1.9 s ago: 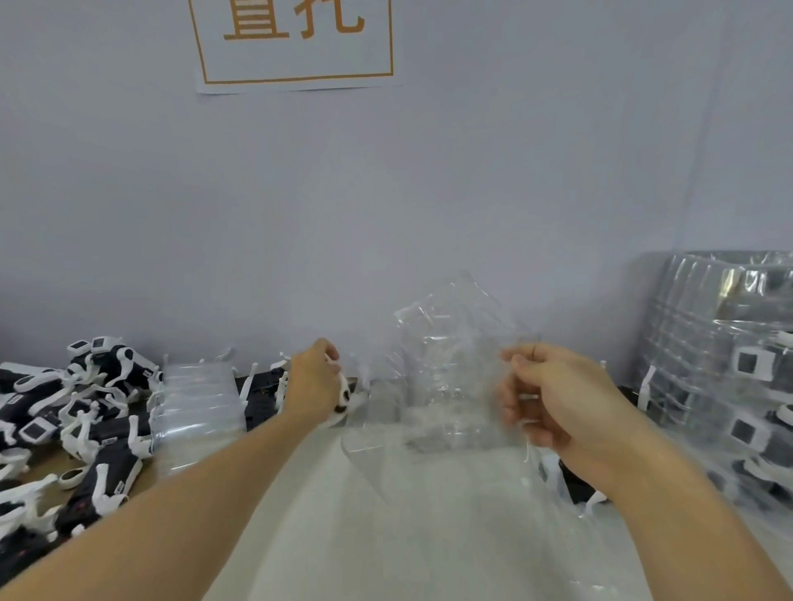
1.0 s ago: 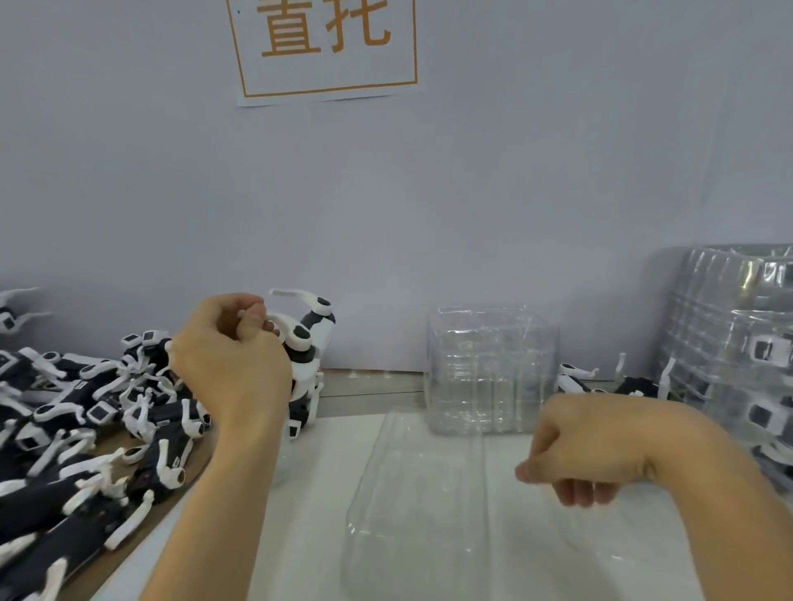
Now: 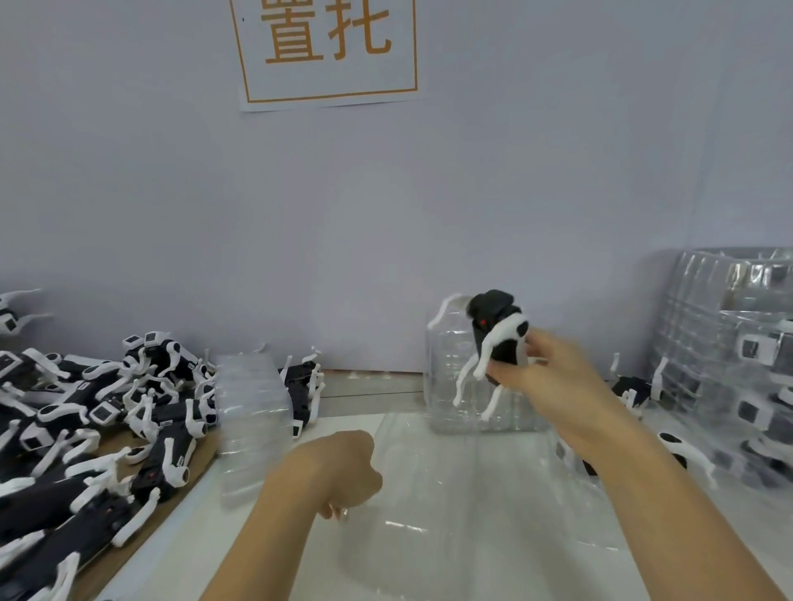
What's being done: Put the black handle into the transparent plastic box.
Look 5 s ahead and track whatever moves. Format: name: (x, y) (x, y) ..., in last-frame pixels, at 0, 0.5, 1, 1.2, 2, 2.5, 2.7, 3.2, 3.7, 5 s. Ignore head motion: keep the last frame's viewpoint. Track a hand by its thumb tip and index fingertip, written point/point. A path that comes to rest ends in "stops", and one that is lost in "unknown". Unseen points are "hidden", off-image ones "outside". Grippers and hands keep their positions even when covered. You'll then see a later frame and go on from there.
black and white toy robot dog: (496, 337) (444, 345) (438, 382) (453, 381) (397, 459) (396, 476) (395, 482) (413, 477) (427, 470) (409, 430)
transparent plastic box: (411, 508) (414, 510) (414, 510) (414, 510) (411, 517) (410, 519) (412, 520) (413, 516) (427, 503) (416, 445)
left hand: (371, 477)/(360, 474) (414, 366)/(416, 345) (408, 385)/(413, 357) (407, 405)/(405, 354) (363, 433)/(375, 431) (351, 471)/(371, 437) (352, 470)/(370, 438) (382, 449)/(378, 439) (458, 520)/(435, 448) (429, 470)/(420, 408)
right hand: (481, 360)/(478, 341) (432, 380)/(431, 335) (430, 402)/(422, 369) (459, 400)/(450, 375) (406, 468)/(396, 448) (382, 456)/(370, 442) (389, 474)/(356, 469) (465, 454)/(434, 436) (461, 406)/(441, 402) (439, 372)/(453, 357)

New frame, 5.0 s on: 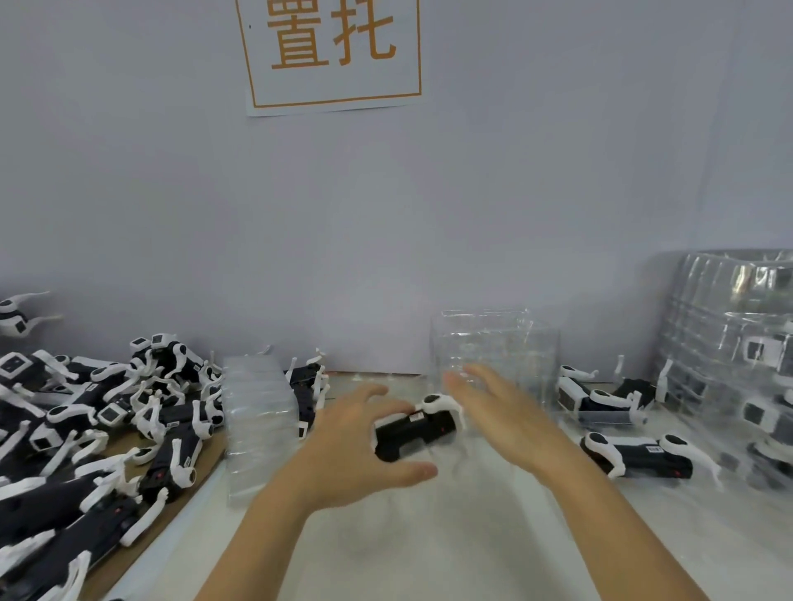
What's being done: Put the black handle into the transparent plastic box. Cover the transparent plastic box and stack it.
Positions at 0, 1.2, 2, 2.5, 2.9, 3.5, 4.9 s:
black and white toy robot dog: (415, 431) (607, 385) (619, 393) (629, 390) (629, 390) (621, 397) (642, 410)
transparent plastic box: (421, 446) (623, 407) (624, 408) (627, 404) (632, 412) (626, 412) (644, 421)
left hand: (435, 471)/(425, 409) (556, 365)/(574, 388) (473, 342)/(465, 326) (502, 357)/(502, 377) (529, 407)/(534, 409) (534, 382)/(556, 400) (492, 345)/(487, 317)
right hand: (444, 374)/(458, 359) (597, 358)/(559, 337) (651, 395)/(621, 387) (619, 413)/(622, 404) (640, 426)/(645, 416) (577, 386)/(565, 369) (576, 349)/(558, 334)

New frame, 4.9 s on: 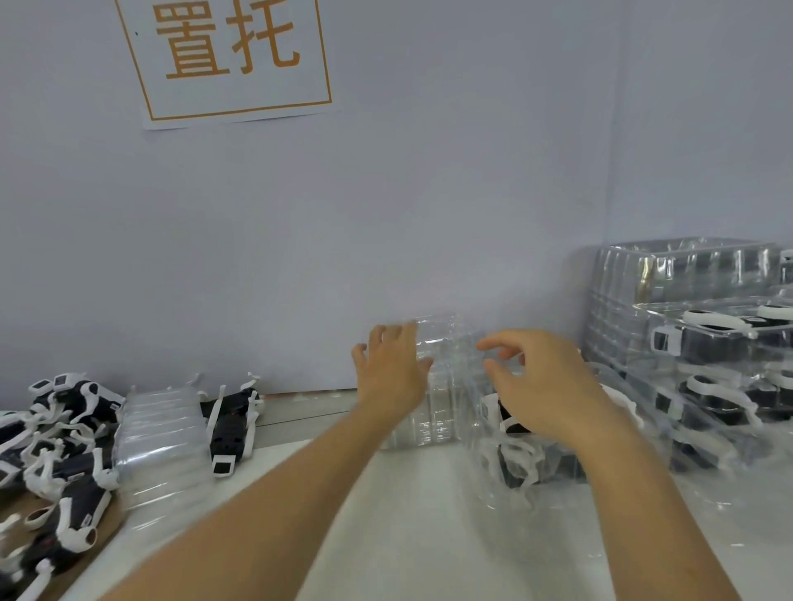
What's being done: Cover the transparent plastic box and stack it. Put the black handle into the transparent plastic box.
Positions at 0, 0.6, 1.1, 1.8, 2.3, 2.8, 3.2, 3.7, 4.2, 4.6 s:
black and white toy robot dog: (232, 426) (232, 426) (232, 426) (232, 426) (228, 409) (242, 410) (265, 361) (286, 371) (352, 376) (354, 364)
transparent plastic box: (428, 372) (391, 314) (338, 392) (308, 531) (308, 531) (391, 531) (281, 565) (281, 565) (281, 565) (328, 555)
left hand: (421, 355)/(416, 326) (366, 331)/(373, 327) (281, 359)/(263, 350) (272, 428)/(285, 459) (263, 431)/(266, 420) (250, 387)/(267, 387) (232, 336)/(251, 334) (215, 357)/(228, 352) (244, 369)/(254, 368) (278, 485)/(294, 458)
right hand: (490, 355)/(473, 341) (399, 317)/(393, 312) (402, 357)/(375, 357) (304, 512)/(312, 479) (331, 560)/(327, 508) (385, 535)/(387, 457) (350, 467)/(364, 437) (307, 448)/(319, 410) (352, 401)/(372, 350) (367, 378)/(379, 349)

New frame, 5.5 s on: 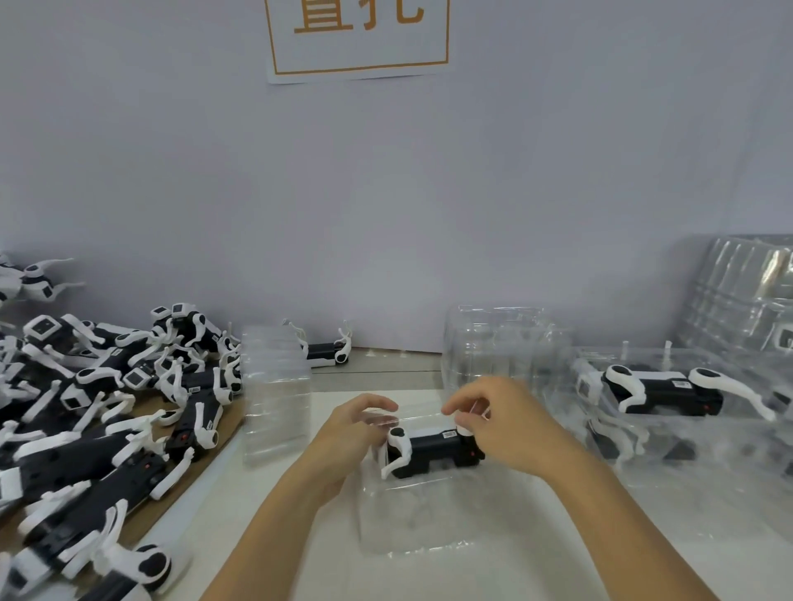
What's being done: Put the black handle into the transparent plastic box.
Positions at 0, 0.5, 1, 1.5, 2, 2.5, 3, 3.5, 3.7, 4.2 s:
black and white toy robot dog: (434, 450) (418, 453) (452, 442) (380, 331) (417, 370) (431, 360) (469, 312) (663, 299) (670, 302) (656, 333)
transparent plastic box: (434, 486) (437, 487) (452, 464) (366, 332) (435, 376) (436, 372) (474, 336) (671, 317) (678, 321) (677, 348)
left hand: (377, 442)/(397, 416) (377, 440)/(393, 416) (482, 495)/(464, 419) (355, 320)/(385, 329) (442, 423)/(432, 343) (393, 350)/(386, 349) (378, 292)/(385, 282) (569, 295)/(557, 257) (569, 303)/(565, 265) (594, 309)/(558, 291)
right hand: (455, 416)/(441, 416) (397, 437)/(399, 472) (467, 353)/(446, 347) (403, 372)/(392, 366) (516, 291)/(479, 335) (467, 327)/(485, 313) (531, 285)/(533, 303) (757, 272)/(725, 267) (770, 275)/(751, 267) (648, 318)/(622, 314)

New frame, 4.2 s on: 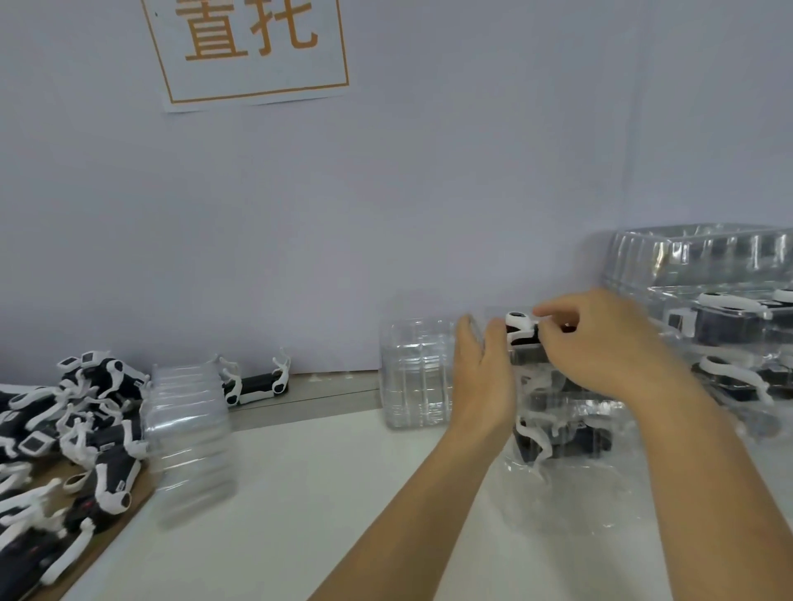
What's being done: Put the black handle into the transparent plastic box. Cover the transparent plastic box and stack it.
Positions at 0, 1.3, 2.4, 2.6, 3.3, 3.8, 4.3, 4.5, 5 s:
black and white toy robot dog: (107, 485) (107, 485) (107, 485) (107, 485) (107, 485) (107, 485) (107, 485) (107, 485) (111, 469)
transparent plastic box: (190, 439) (190, 439) (345, 320) (345, 311) (36, 309) (168, 294) (391, 337) (306, 394) (348, 492)
transparent plastic box: hidden hidden (337, 327) (339, 322) (288, 420) (280, 406) stops
left hand: (495, 317)/(468, 301) (470, 329)/(461, 323) (330, 358)/(320, 368) (335, 347)/(323, 373) (20, 365)/(37, 354) (141, 343)/(157, 341) (304, 443)/(323, 414) (205, 414)/(227, 388) (119, 473)/(132, 459)
right hand: (544, 321)/(524, 318) (547, 308)/(528, 308) (341, 351)/(350, 371) (359, 342)/(368, 366) (334, 437)/(322, 415) (292, 498)/(287, 441) (336, 395)/(337, 378) (375, 394)/(374, 369) (402, 448)/(425, 424)

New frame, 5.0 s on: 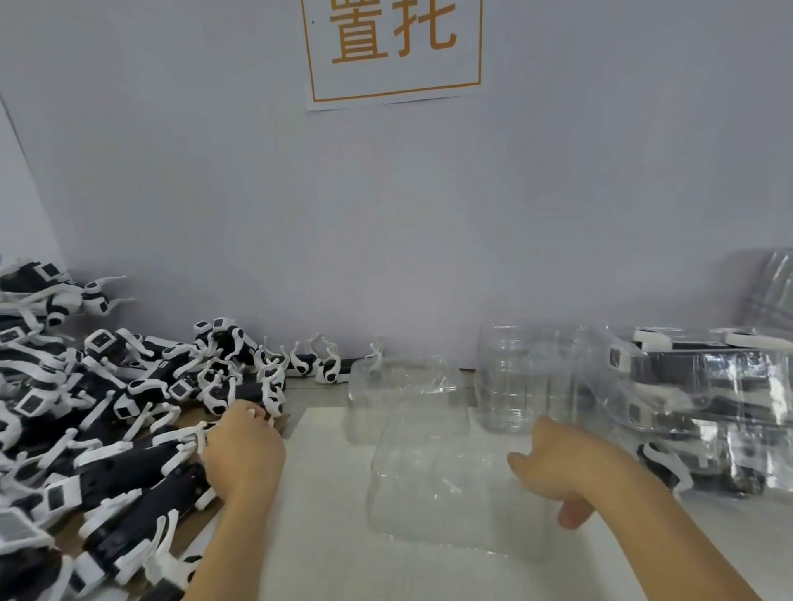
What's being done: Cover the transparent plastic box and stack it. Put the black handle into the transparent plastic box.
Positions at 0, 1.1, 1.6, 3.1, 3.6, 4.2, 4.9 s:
black and white toy robot dog: (244, 421) (515, 341) (513, 345) (489, 372) (487, 398) (448, 443) (449, 446)
transparent plastic box: (456, 483) (456, 491) (441, 492) (476, 504) (470, 498) (459, 497) (466, 499)
left hand: (255, 426)/(264, 416) (410, 425)/(433, 388) (379, 451)/(378, 438) (409, 439)/(406, 418) (412, 442)/(433, 406) (405, 437)/(424, 428) (409, 415)/(434, 442)
right hand: (517, 450)/(535, 431) (508, 351)/(507, 360) (508, 350)/(501, 358) (497, 383)/(500, 376) (498, 399)/(504, 395) (455, 445)/(451, 427) (455, 444)/(452, 432)

